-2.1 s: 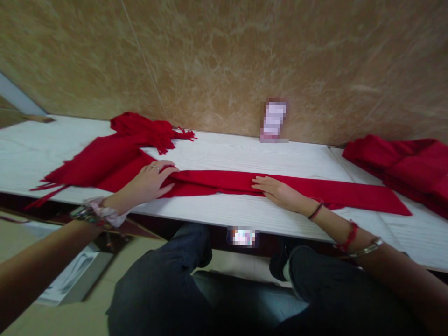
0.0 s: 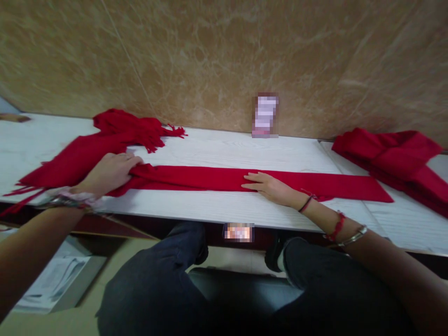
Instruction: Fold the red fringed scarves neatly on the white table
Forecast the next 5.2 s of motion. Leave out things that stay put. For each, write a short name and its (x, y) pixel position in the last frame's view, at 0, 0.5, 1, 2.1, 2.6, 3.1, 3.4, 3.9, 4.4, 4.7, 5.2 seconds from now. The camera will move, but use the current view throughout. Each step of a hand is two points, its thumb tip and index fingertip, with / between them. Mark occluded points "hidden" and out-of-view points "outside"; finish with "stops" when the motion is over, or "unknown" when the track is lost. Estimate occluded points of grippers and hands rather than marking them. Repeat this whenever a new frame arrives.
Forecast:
left hand: (132, 171)/(141, 166) (137, 169)/(139, 161) (135, 169)/(145, 155) (223, 180)/(227, 170) (223, 180)/(225, 167) (236, 178)/(238, 165) (238, 180)/(239, 168) (236, 180)/(237, 167) (236, 180)/(236, 167) (235, 180)/(236, 168) (231, 179)/(234, 168)
right hand: (256, 188)/(240, 188) (255, 189)/(240, 188) (254, 189)/(240, 187) (243, 185)/(238, 171) (280, 183)/(275, 170) (269, 181)/(267, 166) (289, 183)/(282, 172) (346, 172)/(343, 164) (252, 187)/(246, 172) (243, 182)/(238, 169) (322, 183)/(314, 173)

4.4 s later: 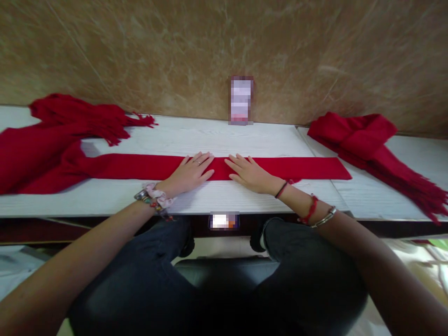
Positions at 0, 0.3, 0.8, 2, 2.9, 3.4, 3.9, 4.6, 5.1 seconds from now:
long red fringed scarf: (160, 168) (161, 167) (161, 167) (164, 166) (156, 165) (155, 164) (149, 164) (213, 157) (224, 156)
left hand: (212, 171)/(213, 158) (212, 171)/(213, 158) (208, 170)/(211, 158) (226, 174)/(226, 161) (227, 160)/(229, 157) (236, 161)/(235, 160) (232, 159)/(226, 161) (283, 115)/(283, 122) (336, 148)/(331, 135)
right hand: (228, 176)/(223, 161) (219, 172)/(214, 159) (297, 168)/(290, 159) (322, 164)/(316, 154) (250, 177)/(236, 174) (242, 174)/(233, 171) (239, 173)/(237, 177) (290, 131)/(278, 122) (343, 158)/(334, 146)

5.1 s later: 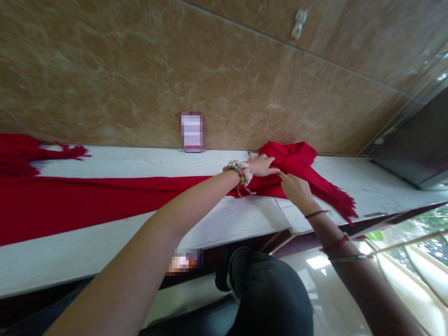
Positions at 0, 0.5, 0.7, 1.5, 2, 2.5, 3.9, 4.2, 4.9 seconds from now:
long red fringed scarf: (175, 189) (153, 191) (143, 191) (151, 192) (154, 193) (154, 193) (156, 195) (156, 196) (151, 198)
left hand: (275, 173)/(272, 162) (226, 200)/(231, 187) (209, 201)/(217, 184) (234, 193)/(238, 182) (236, 191)/(241, 181) (238, 190)/(247, 176) (250, 185)/(250, 169) (242, 181)/(245, 168) (244, 180)/(245, 169)
right hand: (283, 180)/(276, 171) (261, 189)/(251, 176) (253, 185)/(240, 175) (268, 186)/(257, 177) (278, 184)/(267, 170) (280, 179)/(272, 165) (280, 183)/(269, 170) (277, 181)/(267, 168) (266, 169)/(262, 161)

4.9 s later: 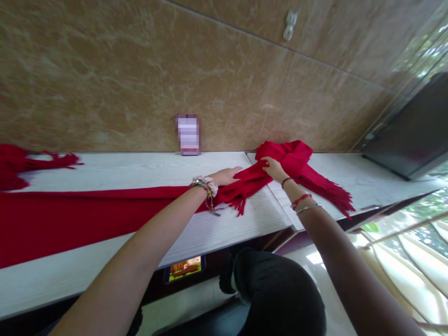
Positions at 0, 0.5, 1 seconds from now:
left hand: (244, 181)/(244, 169) (238, 194)/(253, 187) (226, 195)/(244, 192)
right hand: (265, 168)/(260, 160) (270, 171)/(265, 163) (272, 176)/(268, 168)

